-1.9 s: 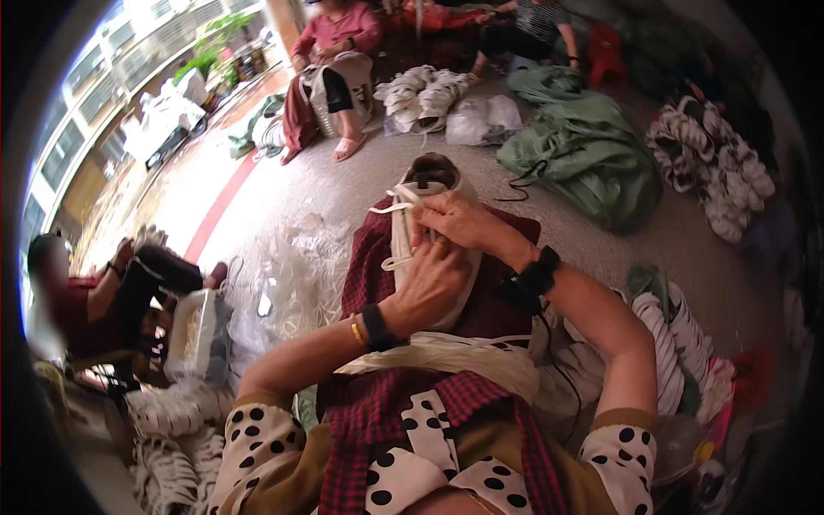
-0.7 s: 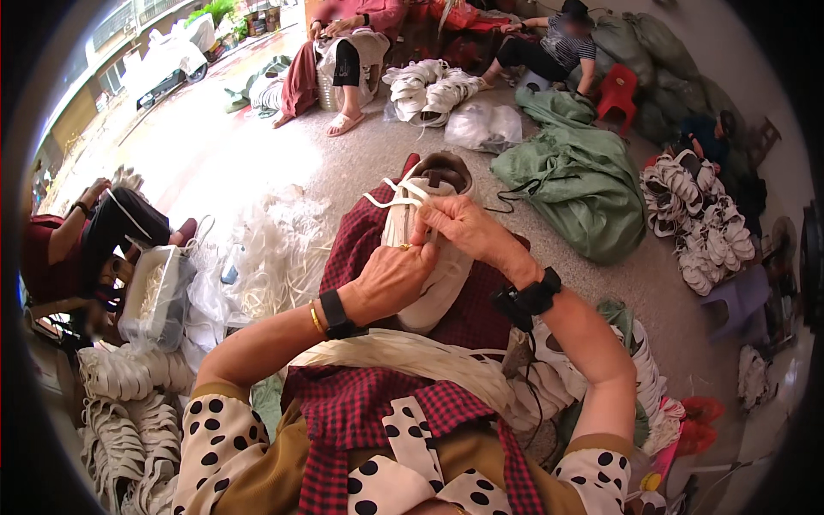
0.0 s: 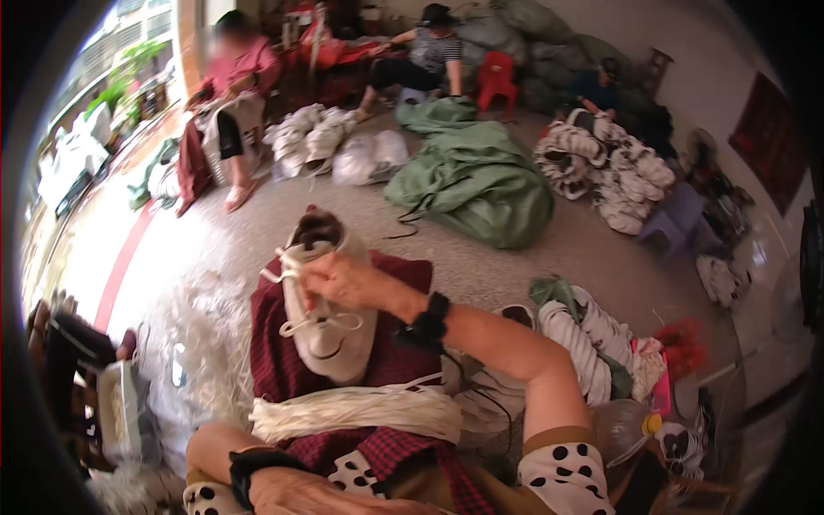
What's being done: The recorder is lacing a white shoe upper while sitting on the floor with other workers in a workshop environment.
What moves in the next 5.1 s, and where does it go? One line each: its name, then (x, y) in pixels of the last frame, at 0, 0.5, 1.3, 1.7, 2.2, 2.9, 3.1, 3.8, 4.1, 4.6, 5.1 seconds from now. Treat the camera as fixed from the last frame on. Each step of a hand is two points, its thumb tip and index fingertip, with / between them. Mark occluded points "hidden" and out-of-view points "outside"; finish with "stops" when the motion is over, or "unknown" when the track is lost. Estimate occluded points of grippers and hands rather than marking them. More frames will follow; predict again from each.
white shoe upper: (328, 299) (338, 297) (323, 299) (337, 295) (338, 297) (334, 298) (338, 295) (341, 296) (295, 260) (327, 294) (333, 297)
white shoelace: (291, 277) (302, 275) (289, 289) (302, 281) (302, 285) (296, 286) (302, 282) (307, 280) (277, 273) (312, 273) (312, 271)
left hand: outside/(570, 511) outside outside outside outside outside (273, 426)/(260, 466) (270, 487)/outside unknown
right hand: (302, 281)/(311, 303) (300, 281)/(313, 300) (292, 286)/(299, 303) (300, 283)/(309, 301) (305, 282)/(314, 300) (296, 288)/(306, 304) (311, 283)/(317, 299) (311, 286)/(318, 302) (426, 332)/(432, 345) (328, 287)/(336, 302) (325, 285)/(332, 294)

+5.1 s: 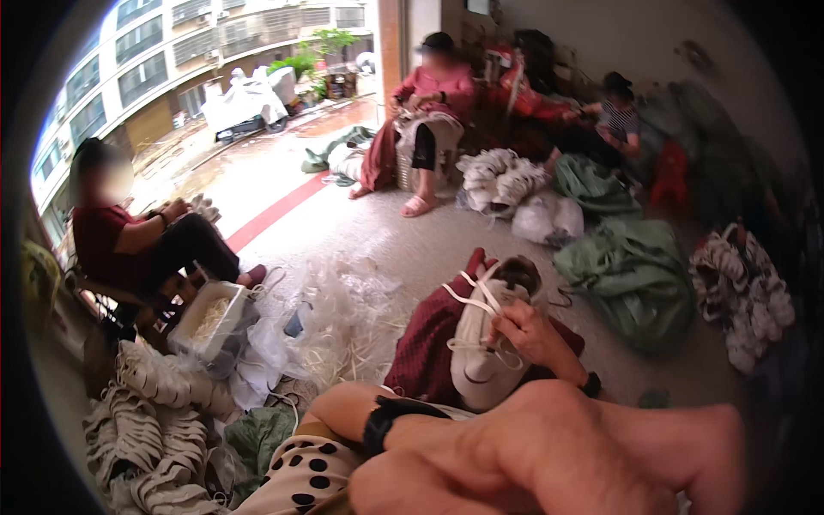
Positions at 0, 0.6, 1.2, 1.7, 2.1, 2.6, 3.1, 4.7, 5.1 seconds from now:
white shoelace: (487, 306) (482, 308) (480, 307) (484, 303) (467, 311) (472, 311) (478, 311) (475, 313) (496, 310)
left hand: outside (548, 505)/(553, 495) (478, 370)/(462, 364) (515, 434)/(522, 404) (595, 283)/(587, 252) (427, 298)/(431, 266) (487, 292)/(496, 265) (430, 310)/(443, 304) (422, 284)/(433, 283)
right hand: (495, 323)/(495, 333) (491, 326)/(488, 340) (491, 322)/(491, 336) (489, 316)/(488, 333) (460, 318)/(463, 329) (476, 322)/(476, 337) (477, 317)/(481, 333) (485, 328)/(488, 334) (518, 322)/(515, 334)

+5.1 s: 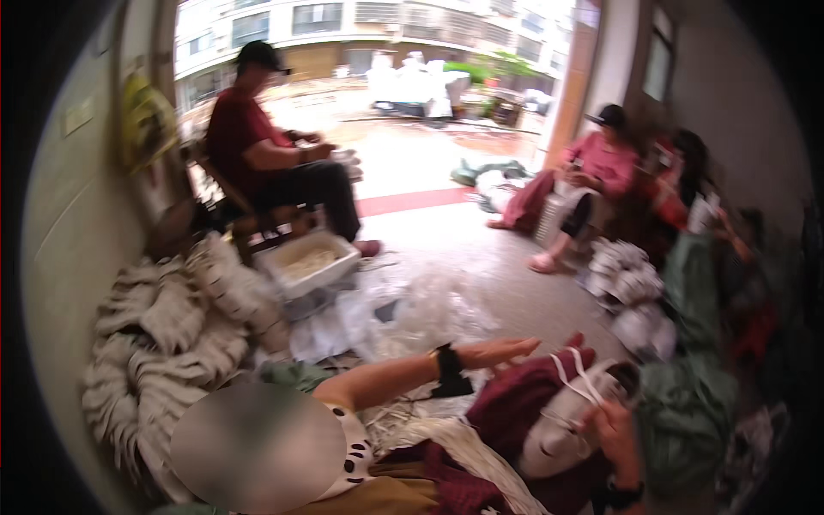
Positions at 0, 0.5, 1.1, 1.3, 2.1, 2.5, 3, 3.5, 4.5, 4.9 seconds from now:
white shoelace: (582, 393) (582, 392) (581, 390) (579, 387) (579, 385) (576, 380) (590, 406) (598, 400) (598, 381) (597, 384)
left hand: (534, 342)/(535, 343) (503, 365)/(506, 373) (501, 421)/(505, 401) (531, 405)/(531, 376) (521, 410)/(512, 380) (559, 429)/(589, 360) (546, 440)/(598, 371) (549, 433)/(601, 372) (570, 422)/(574, 417) (566, 418)/(570, 402)
right hand: (595, 412)/(586, 421) (601, 414)/(595, 419) (594, 416)/(585, 420) (591, 411)/(586, 420) (587, 399)/(580, 414) (591, 400)/(580, 388) (602, 395)/(586, 414) (628, 366)/(609, 377) (622, 345)/(605, 356) (632, 348)/(616, 353)

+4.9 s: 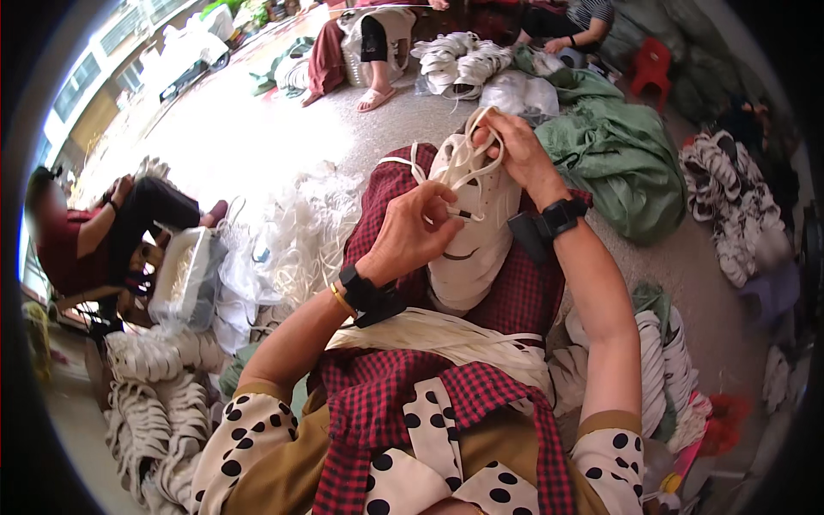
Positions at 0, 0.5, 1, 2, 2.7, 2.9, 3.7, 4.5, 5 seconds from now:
white shoelace: (470, 167) (527, 151) (484, 191) (479, 192) (482, 191) (484, 190) (485, 189) (498, 187) (495, 188)
left hand: (457, 221)/(450, 203) (458, 219)/(456, 219) (460, 210)/(452, 205) (462, 214)/(451, 207) (461, 213)/(448, 208) (460, 214)/(446, 208) (465, 235)/(479, 212) (500, 226)/(500, 210) (505, 226)/(504, 215)
right hand: (491, 110)/(476, 125) (603, 68)/(601, 76) (504, 221)/(500, 210) (500, 223)/(491, 218) (503, 223)/(499, 210) (503, 227)/(501, 215) (493, 198)/(473, 187) (508, 194)/(508, 183) (502, 194)/(501, 182)

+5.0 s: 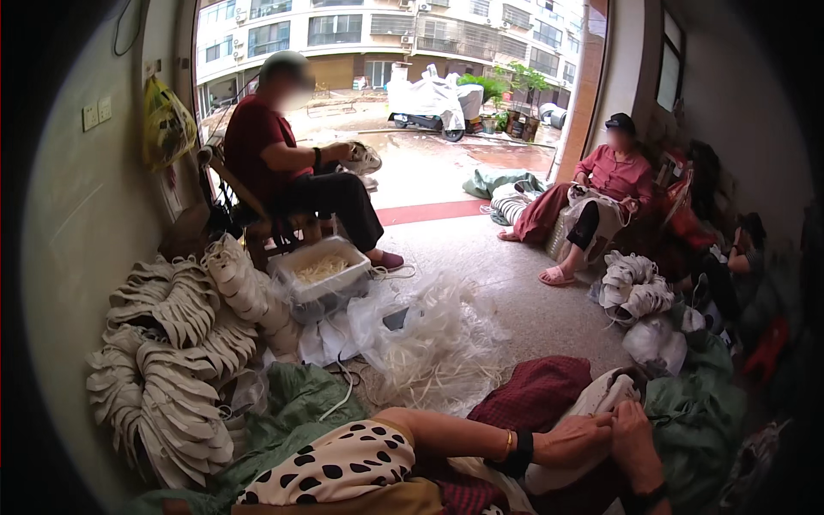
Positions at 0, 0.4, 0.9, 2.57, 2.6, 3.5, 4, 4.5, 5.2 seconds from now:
white shoelace: (610, 418) (614, 421) (622, 401) (656, 417) (650, 416) (623, 425) (623, 425) (623, 425) (631, 418)
left hand: (599, 448)/(603, 440) (593, 448)/(608, 434) (600, 446)/(606, 437) (582, 403)/(587, 391) (585, 399)/(591, 383) (596, 425)/(611, 386) (612, 392)/(603, 386) (612, 389)/(606, 380) (600, 388)/(607, 367)
right hand: (611, 424)/(616, 416) (621, 405)/(621, 408) (630, 377)/(631, 368) (704, 398)/(696, 387) (687, 398)/(684, 387) (624, 406)/(630, 421) (624, 411)/(630, 421) (623, 399)/(632, 401) (663, 307)/(666, 293)

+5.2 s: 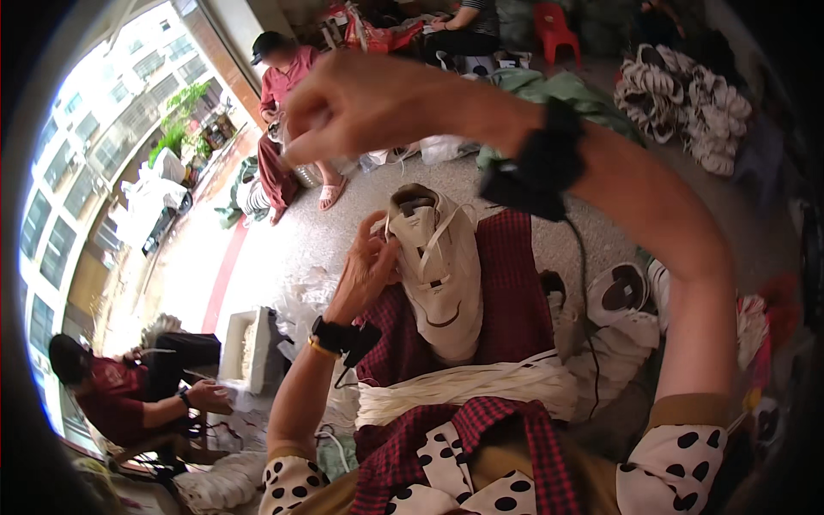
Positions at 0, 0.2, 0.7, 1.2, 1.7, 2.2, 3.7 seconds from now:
white shoe upper: (436, 270) (435, 275) (435, 275) (435, 275) (435, 275) (435, 275) (420, 278)
white shoelace: (435, 237) (313, 261) (389, 288) (421, 280) (440, 263) (446, 270) (443, 256)
left hand: (398, 243)/(388, 221) (382, 259)/(397, 251) (260, 303)/(281, 304) (318, 308)/(313, 298) (408, 288)/(403, 291) (397, 288)/(397, 292) (379, 253)/(393, 263)
right hand: (297, 164)/(302, 145) (259, 201)/(265, 193) outside/(165, 27) unknown

